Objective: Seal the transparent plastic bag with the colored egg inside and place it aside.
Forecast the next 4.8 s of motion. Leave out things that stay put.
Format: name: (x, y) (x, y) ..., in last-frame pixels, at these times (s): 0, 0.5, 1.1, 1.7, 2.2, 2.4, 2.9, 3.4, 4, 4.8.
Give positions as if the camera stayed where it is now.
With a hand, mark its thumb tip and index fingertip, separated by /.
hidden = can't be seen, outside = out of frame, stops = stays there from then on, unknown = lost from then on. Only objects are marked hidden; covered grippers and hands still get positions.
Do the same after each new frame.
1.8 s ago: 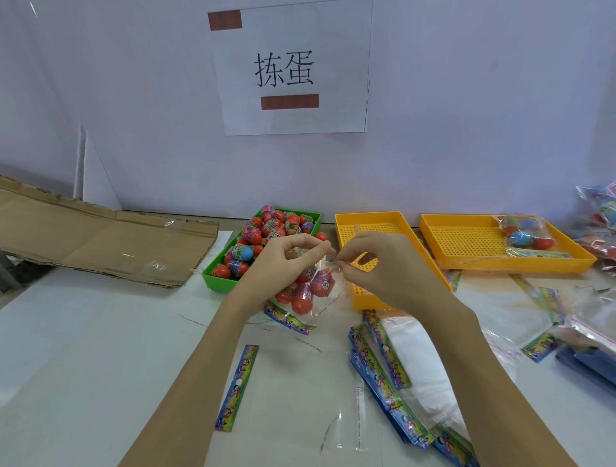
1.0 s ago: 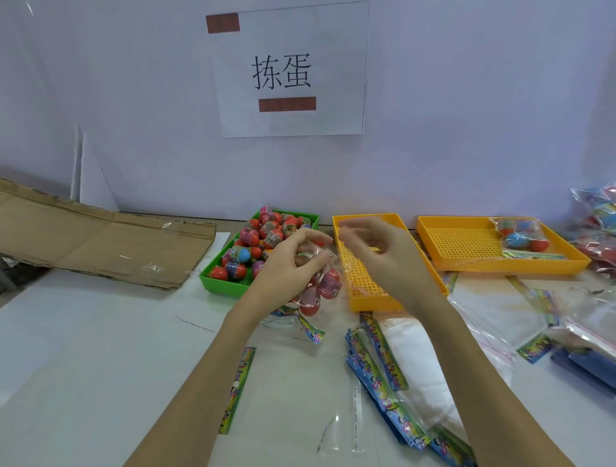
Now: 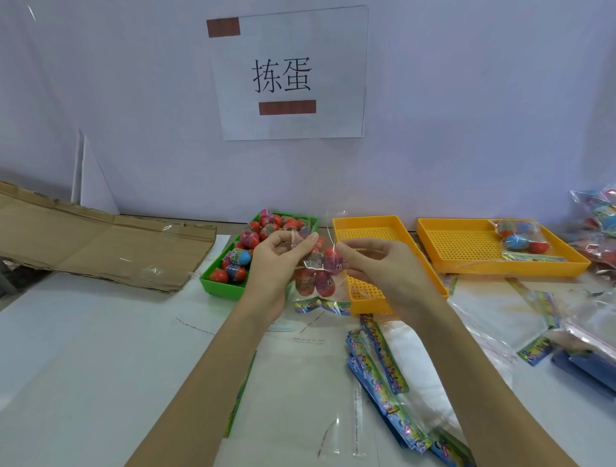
clear bag filled with colored eggs: (320, 272) (326, 275) (325, 273) (327, 268) (325, 269) (321, 270) (323, 275) (320, 251) (333, 263) (332, 259)
left hand: (317, 238)/(310, 242) (311, 246)/(312, 247) (304, 240)/(305, 233) (295, 243)/(303, 232) (287, 234)/(301, 232) (301, 238)/(301, 231) (297, 244)/(301, 228) (305, 224)/(305, 223) (311, 238)/(313, 239) (317, 237)/(324, 244)
right hand: (337, 241)/(340, 241) (350, 242)/(349, 243) (359, 237)/(355, 237) (359, 235)/(354, 229) (365, 242)/(354, 241) (365, 232)/(351, 238) (346, 246)/(348, 232) (343, 241)/(336, 244) (366, 215)/(363, 258) (348, 233)/(338, 244)

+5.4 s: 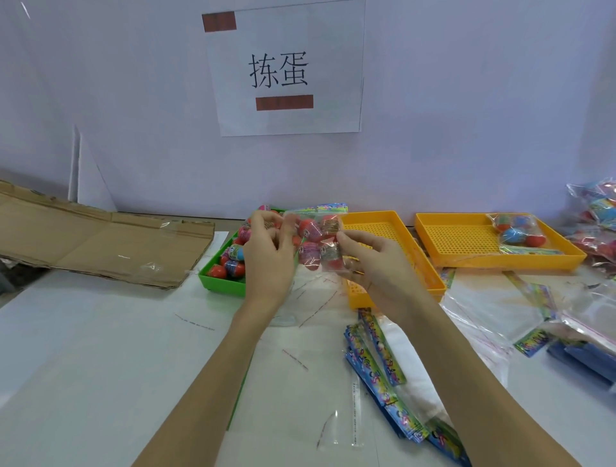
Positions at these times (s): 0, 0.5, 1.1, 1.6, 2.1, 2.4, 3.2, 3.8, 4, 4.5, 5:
clear bag filled with colored eggs: (319, 241) (329, 263) (316, 255) (330, 248) (316, 236) (333, 236) (334, 250) (322, 272) (318, 265) (311, 257) (388, 200)
left hand: (290, 211)/(287, 222) (313, 217)/(316, 234) (297, 209)/(303, 224) (301, 215)/(298, 218) (311, 231)/(313, 227) (320, 225)/(323, 223) (308, 218)/(307, 237) (310, 219)/(315, 231) (311, 223)/(314, 235) (292, 214)/(297, 228) (303, 220)/(304, 221)
right hand: (336, 233)/(330, 232) (346, 217)/(332, 245) (341, 225)/(330, 233) (355, 223)/(351, 236) (352, 215)/(354, 213) (352, 218)/(345, 228) (361, 216)/(345, 222) (339, 234)/(332, 261) (345, 223)/(333, 255) (333, 243)/(323, 249) (398, 201)/(391, 205)

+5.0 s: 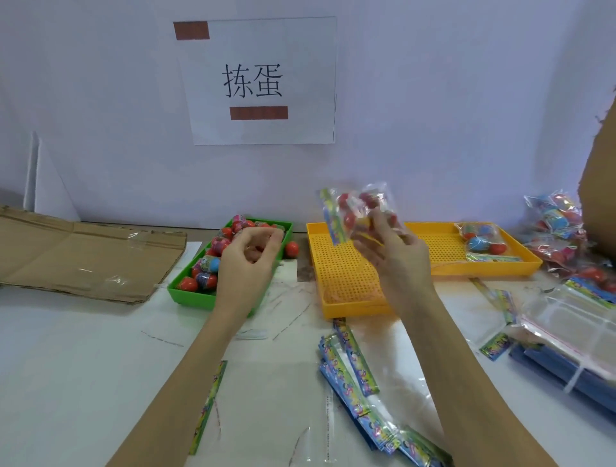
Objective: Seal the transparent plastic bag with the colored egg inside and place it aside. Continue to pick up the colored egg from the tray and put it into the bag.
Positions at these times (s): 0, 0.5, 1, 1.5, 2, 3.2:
clear bag filled with colored eggs: (360, 212) (542, 231) stops
clear bag with printed header: (399, 361) (399, 363) (327, 277) (305, 258) (301, 251) (310, 249)
left hand: (277, 232)/(278, 232) (385, 375)/(388, 338) (320, 261)/(316, 283) (307, 252)/(304, 255) (291, 246)/(290, 260) (306, 255)/(300, 254)
right hand: (370, 212)/(364, 216) (376, 233)/(359, 237) (355, 229)/(340, 245) (335, 252)/(335, 252) (350, 223)/(334, 242) (344, 228)/(330, 240)

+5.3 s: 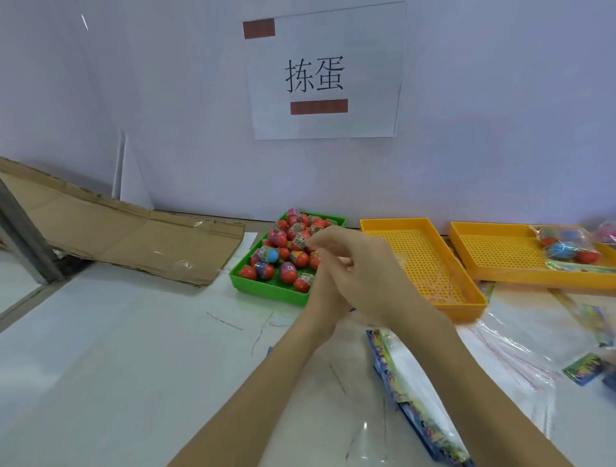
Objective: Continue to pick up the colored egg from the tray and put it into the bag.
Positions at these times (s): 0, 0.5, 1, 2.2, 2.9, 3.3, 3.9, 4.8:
clear bag with printed header: (395, 274) (389, 276) (382, 278) (381, 302) hidden hidden (379, 292) (352, 286)
red and purple toy egg: (288, 273) (340, 245) (399, 212) (368, 292) hidden hidden (369, 290) (348, 293)
red toy egg with patterned wrap: (303, 283) (303, 283) (303, 283) (303, 283) (303, 283) (298, 282) (384, 220) (371, 237)

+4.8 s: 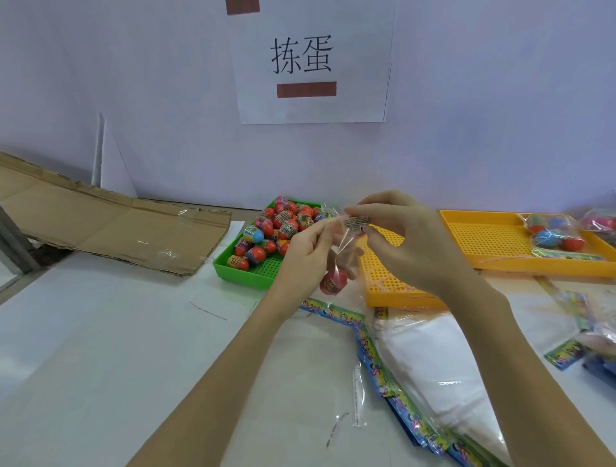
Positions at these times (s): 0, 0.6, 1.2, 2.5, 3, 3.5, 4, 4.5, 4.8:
clear bag with printed header: (337, 274) (338, 275) (337, 274) (315, 287) (314, 286) (340, 260) (335, 276) (333, 274) (342, 257)
red and purple toy egg: (333, 281) (334, 279) (332, 276) (312, 294) (311, 293) (343, 264) (334, 281) (330, 281) (342, 262)
red toy egg with patterned wrap: (356, 224) (362, 206) (359, 211) (328, 241) (332, 252) (348, 231) (331, 250) (331, 266) (336, 240)
left hand: (334, 223)/(353, 219) (337, 228)/(352, 238) (332, 224)/(349, 232) (320, 222)/(323, 225) (315, 214)/(316, 224) (351, 244)/(351, 225) (355, 245)/(356, 238) (342, 229)/(340, 236) (339, 241)/(349, 238)
right hand: (366, 225)/(347, 206) (368, 207)/(365, 193) (364, 214)/(362, 200) (324, 258)/(317, 231) (330, 252)/(321, 239) (363, 226)/(359, 214) (354, 238)/(340, 242) (328, 276)/(339, 243) (344, 243)/(348, 229)

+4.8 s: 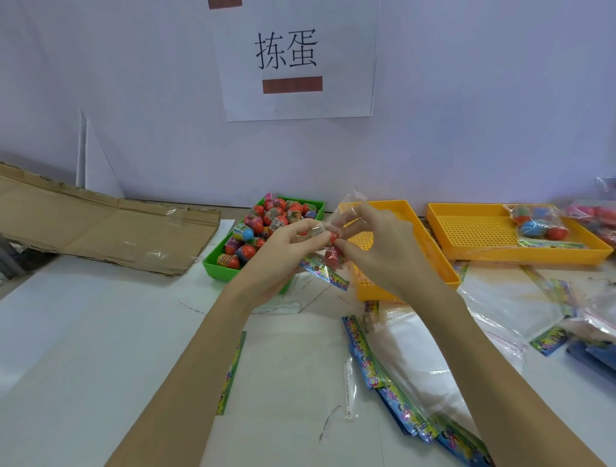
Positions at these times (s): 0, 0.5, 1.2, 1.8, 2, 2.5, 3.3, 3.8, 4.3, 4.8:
clear bag with printed header: (332, 252) (336, 259) (345, 259) (355, 248) (346, 267) (335, 252) (331, 264) (342, 268) (351, 272) (338, 271)
red and purple toy egg: (332, 257) hidden hidden hidden hidden (329, 254) (338, 273) (339, 276) (340, 280) (340, 284)
blue toy egg: (243, 233) (243, 233) (243, 233) (277, 202) (340, 216) (345, 218) (320, 240) (330, 245) (339, 250) (331, 246)
red and dark blue toy egg: (246, 253) (246, 253) (246, 253) (246, 253) (246, 253) (246, 253) (246, 253) (246, 253) (243, 242) (373, 206)
left hand: (329, 237)/(339, 234) (355, 258)/(343, 233) (331, 247)/(343, 234) (337, 255)/(345, 246) (353, 258)/(351, 244) (359, 257)/(343, 226) (347, 237)/(342, 232) unknown
right hand: (333, 239)/(337, 224) (337, 224)/(340, 228) (282, 223)/(267, 217) (274, 205)/(271, 186) (345, 216)/(335, 200) (348, 207)/(349, 202) (340, 202)/(322, 226) (273, 240)/(237, 234) (250, 238)/(241, 228) (365, 215)/(376, 195)

